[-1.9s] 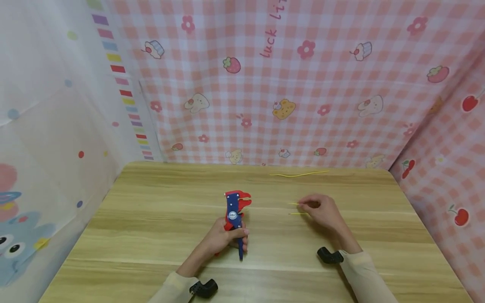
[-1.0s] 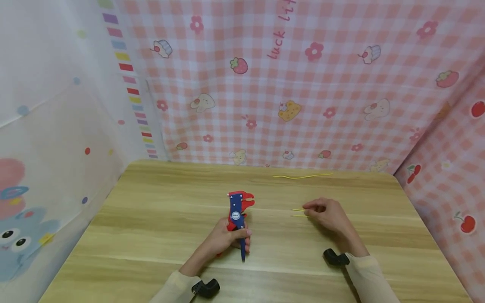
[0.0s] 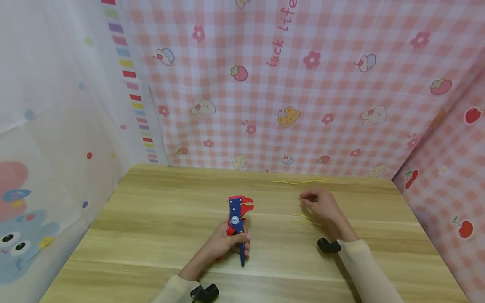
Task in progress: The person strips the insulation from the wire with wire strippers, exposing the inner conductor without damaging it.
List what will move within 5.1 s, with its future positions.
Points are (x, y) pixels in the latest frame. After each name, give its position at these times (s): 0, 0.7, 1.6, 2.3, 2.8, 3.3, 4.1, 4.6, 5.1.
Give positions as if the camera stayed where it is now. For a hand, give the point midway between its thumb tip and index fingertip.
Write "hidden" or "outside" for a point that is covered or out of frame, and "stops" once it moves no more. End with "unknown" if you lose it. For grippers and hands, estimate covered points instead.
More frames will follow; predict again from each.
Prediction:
yellow wire: (302, 183) (300, 184) (300, 186) (300, 190) (301, 190) (299, 192) (299, 198) stops
right hand: (297, 196) (292, 183) (290, 183) (289, 186) (291, 187) (291, 190) (291, 197) stops

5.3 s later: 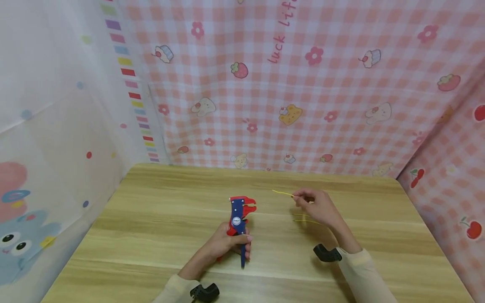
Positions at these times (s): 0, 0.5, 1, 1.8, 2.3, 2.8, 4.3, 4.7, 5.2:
yellow wire: (299, 198) (297, 199) (293, 201) (286, 204) (282, 205) (282, 206) (287, 208) (291, 210) (292, 211)
right hand: (291, 196) (289, 197) (284, 199) (278, 204) (277, 205) (276, 206) (278, 208) stops

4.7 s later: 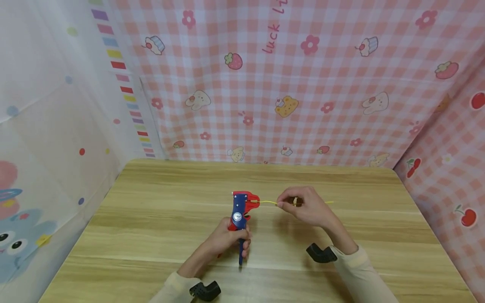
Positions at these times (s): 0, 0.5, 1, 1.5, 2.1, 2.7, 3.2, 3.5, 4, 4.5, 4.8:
yellow wire: (288, 204) (289, 204) (289, 205) (291, 203) (297, 200) (299, 198) (305, 197) (309, 198) (312, 200) (317, 201) (317, 201)
right hand: (275, 203) (275, 205) (276, 206) (277, 202) (281, 198) (284, 195) (290, 194) (295, 195) (298, 197) stops

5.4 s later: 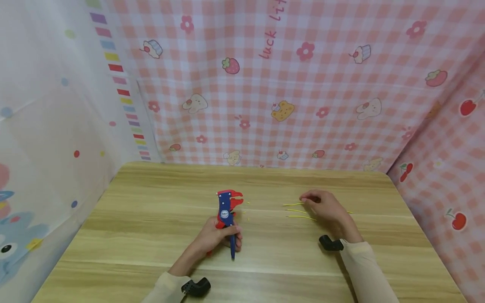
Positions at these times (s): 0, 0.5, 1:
red and blue wire stripper: (226, 215) (219, 210) (206, 207)
left hand: (239, 225) (230, 219) (216, 211)

